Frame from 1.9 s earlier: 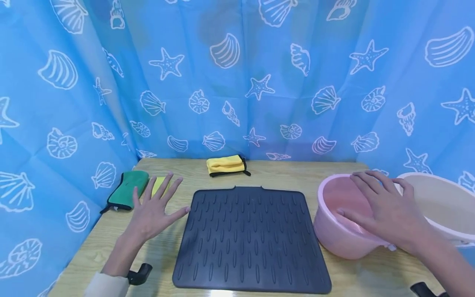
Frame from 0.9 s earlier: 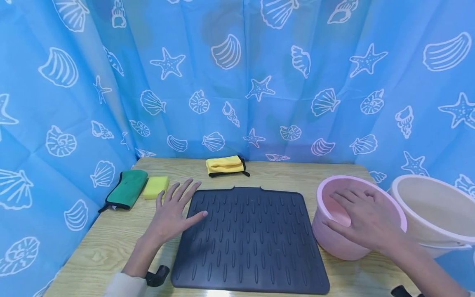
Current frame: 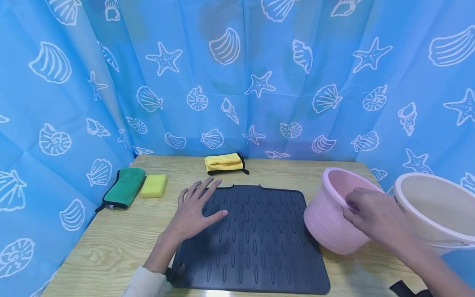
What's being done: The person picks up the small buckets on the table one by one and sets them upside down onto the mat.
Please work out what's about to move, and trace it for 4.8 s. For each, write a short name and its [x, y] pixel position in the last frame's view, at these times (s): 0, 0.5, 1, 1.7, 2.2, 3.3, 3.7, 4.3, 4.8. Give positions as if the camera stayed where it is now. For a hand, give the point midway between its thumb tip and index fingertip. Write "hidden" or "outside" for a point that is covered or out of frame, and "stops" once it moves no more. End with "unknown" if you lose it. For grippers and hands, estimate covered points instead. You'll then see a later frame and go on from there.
pink plastic bucket: [344, 212] [329, 201] [317, 195] [304, 188] [294, 187] [276, 180] [267, 181] [245, 185] [229, 186]
left hand: [227, 193] [231, 193] [237, 192] [254, 189] [259, 184] [249, 178] [241, 178] [222, 181] [208, 183]
right hand: [350, 208] [349, 195] [341, 185] [331, 179] [324, 178] [309, 179] [304, 178] [306, 190] [306, 202]

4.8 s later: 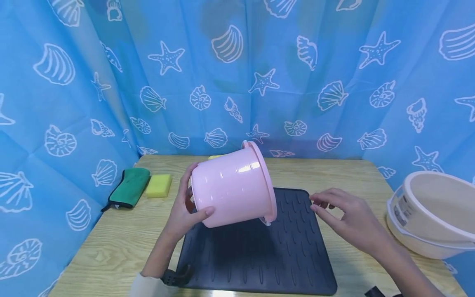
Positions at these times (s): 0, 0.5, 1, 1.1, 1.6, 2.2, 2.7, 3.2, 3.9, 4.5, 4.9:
pink plastic bucket: [232, 186] [211, 185] [189, 187] [185, 188] [165, 191] [154, 193] [150, 194] [154, 196] [173, 198] [187, 195] [197, 195]
left hand: [212, 183] [189, 183] [169, 187] [165, 188] [144, 190] [135, 191] [130, 187] [139, 187] [163, 182] [183, 174] [199, 173]
right hand: [311, 202] [310, 211] [308, 220] [307, 221] [305, 232] [305, 244] [304, 256] stops

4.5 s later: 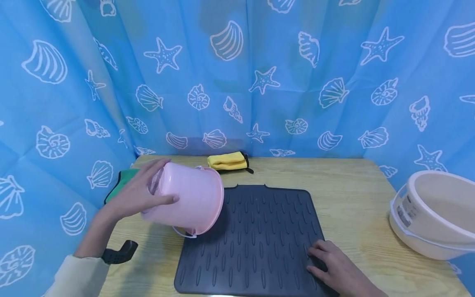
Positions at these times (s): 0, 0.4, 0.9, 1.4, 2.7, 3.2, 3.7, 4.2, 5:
pink plastic bucket: [186, 197] [196, 197] [208, 193] [213, 194] [223, 196] stops
left hand: [181, 176] [198, 174] [212, 167] [220, 168] [243, 172] [247, 174] [249, 174] [253, 169] [271, 196]

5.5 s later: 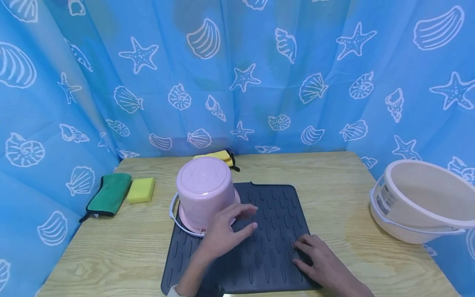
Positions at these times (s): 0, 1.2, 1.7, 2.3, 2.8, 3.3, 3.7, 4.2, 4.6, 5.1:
cream plastic bucket: [422, 201] [422, 201] [422, 201] [422, 201] [422, 201] [422, 201] [419, 200] [404, 192] [381, 188] [373, 186]
left hand: [260, 214] [262, 242] stops
right hand: [294, 248] [294, 249] [305, 236] [341, 199] [373, 185] [392, 187] [396, 198] [393, 194] [384, 189] [379, 185]

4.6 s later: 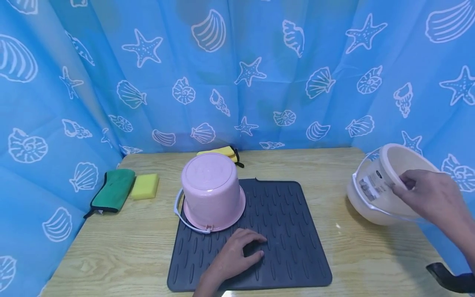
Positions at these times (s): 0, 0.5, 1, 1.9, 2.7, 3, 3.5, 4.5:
cream plastic bucket: [392, 186] [384, 184] [370, 183] [348, 182] [332, 176] [328, 174] [322, 173] [308, 171]
left hand: [268, 242] [268, 242] [268, 242] [268, 241] [269, 208] [272, 193] [276, 176] [279, 160]
right hand: [393, 186] [388, 182] [378, 179] [363, 176] [353, 169] [352, 168] [346, 165] [336, 162]

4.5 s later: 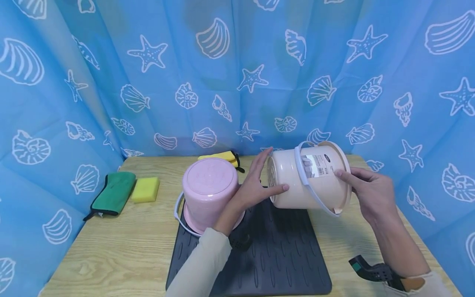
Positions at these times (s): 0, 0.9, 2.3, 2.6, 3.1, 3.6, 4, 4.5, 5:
cream plastic bucket: [309, 177] [301, 174] [290, 177] [289, 179] [287, 181] [283, 182] [282, 185] [282, 188] [279, 190]
left hand: [281, 166] [280, 163] [280, 159] [282, 160] [282, 161] [283, 163] [287, 167] [291, 170] [291, 172]
right hand: [337, 169] [336, 171] [320, 216] [314, 227] [308, 239] [303, 249] [301, 255] stops

